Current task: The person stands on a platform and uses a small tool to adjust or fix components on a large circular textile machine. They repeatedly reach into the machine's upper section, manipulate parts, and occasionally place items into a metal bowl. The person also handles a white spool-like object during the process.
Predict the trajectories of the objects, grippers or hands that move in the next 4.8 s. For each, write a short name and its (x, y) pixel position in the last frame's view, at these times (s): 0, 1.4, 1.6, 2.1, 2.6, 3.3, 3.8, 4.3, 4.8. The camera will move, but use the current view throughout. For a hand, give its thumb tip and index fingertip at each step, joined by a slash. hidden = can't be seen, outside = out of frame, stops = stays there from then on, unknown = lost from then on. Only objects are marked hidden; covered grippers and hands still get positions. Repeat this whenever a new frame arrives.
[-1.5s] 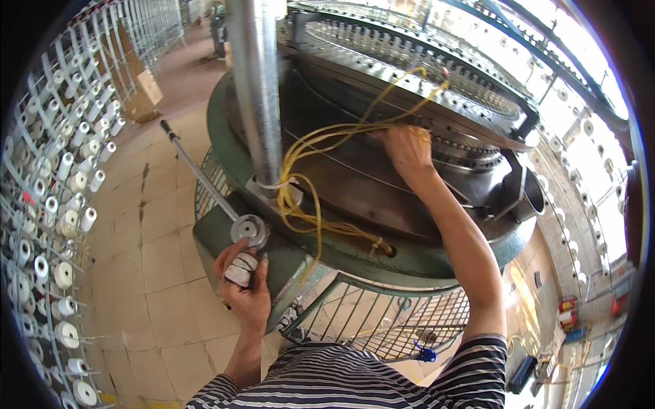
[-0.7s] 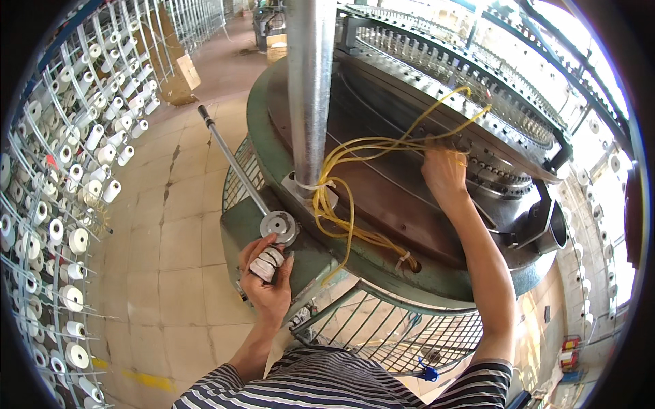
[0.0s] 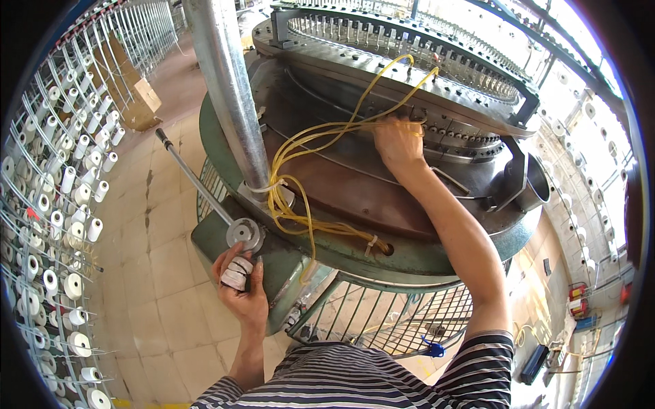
L-shaped metal hex key: (453, 181) (453, 181) (453, 181) (453, 181) (438, 168) (436, 127) (438, 119) (436, 118) (429, 138)
right hand: (383, 135)/(384, 135) (383, 138)/(382, 135) (384, 138)/(383, 133) (376, 144)/(381, 139) (447, 171)/(444, 163) (432, 136)/(429, 131) (430, 133)/(430, 130) (432, 133)/(429, 127) (431, 138)/(432, 132)

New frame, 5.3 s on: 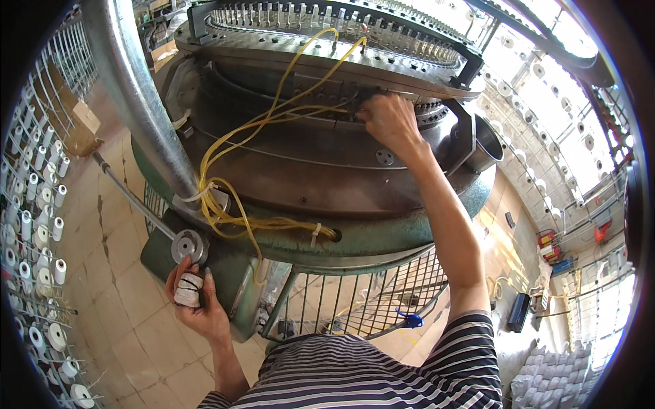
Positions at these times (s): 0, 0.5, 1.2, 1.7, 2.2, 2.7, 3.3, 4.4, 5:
white spool-like object: (188, 289) (191, 290) (191, 295) (189, 289) (187, 285) (186, 287) (137, 297) (184, 312) (189, 312)
L-shaped metal hex key: (360, 105) (376, 104) (373, 103) (371, 111) (366, 110) (364, 111) (418, 115) (403, 116) (370, 95)
left hand: (207, 274)/(189, 262) (210, 274)/(190, 261) (213, 277)/(190, 263) (209, 272)/(194, 266) (205, 270)/(192, 265) (206, 271)/(190, 263) (144, 288)/(141, 286) (195, 308)/(187, 314) (199, 311)/(194, 312)
right hand: (365, 114)/(368, 113) (375, 108)/(382, 108) (377, 112)/(375, 110) (374, 109)/(381, 115) (370, 110)/(378, 115) (370, 110)/(375, 115) (415, 117)/(417, 107) (401, 114)/(403, 108) (350, 96)/(351, 93)

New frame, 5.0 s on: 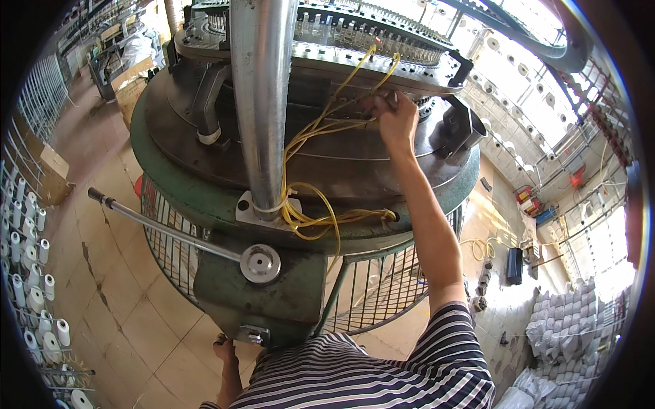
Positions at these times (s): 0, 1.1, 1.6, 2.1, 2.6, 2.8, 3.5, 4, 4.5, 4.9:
white spool-like object: (220, 339) hidden (224, 336) (229, 336) (235, 338) (233, 338) (228, 339) (224, 339) (223, 339) hidden
L-shaped metal hex key: (390, 98) hidden hidden hidden hidden hidden hidden (383, 133) (374, 123) (366, 121)
right hand: (372, 100)/(371, 97) (343, 97)/(356, 100) (353, 98)/(364, 98) (356, 95)/(364, 96) (365, 89)/(373, 84) (367, 100)/(369, 86) (363, 113)/(361, 108) (396, 121)/(396, 118) (374, 134)/(377, 131) (374, 131)/(375, 132)

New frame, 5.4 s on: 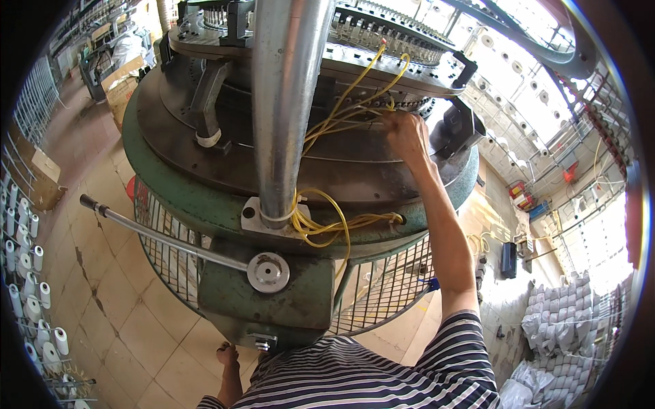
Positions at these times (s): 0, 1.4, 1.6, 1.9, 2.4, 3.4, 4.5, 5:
L-shaped metal hex key: (379, 118) (382, 110) (406, 127) (402, 114) (403, 118) (401, 121) (403, 111) (408, 113)
right hand: (388, 124)/(383, 118) (390, 122)/(382, 112) (421, 133)/(416, 127) (413, 126)/(413, 124) (417, 136)/(419, 134) (400, 130)/(406, 131) (413, 113)/(411, 107) (414, 113)/(414, 108)

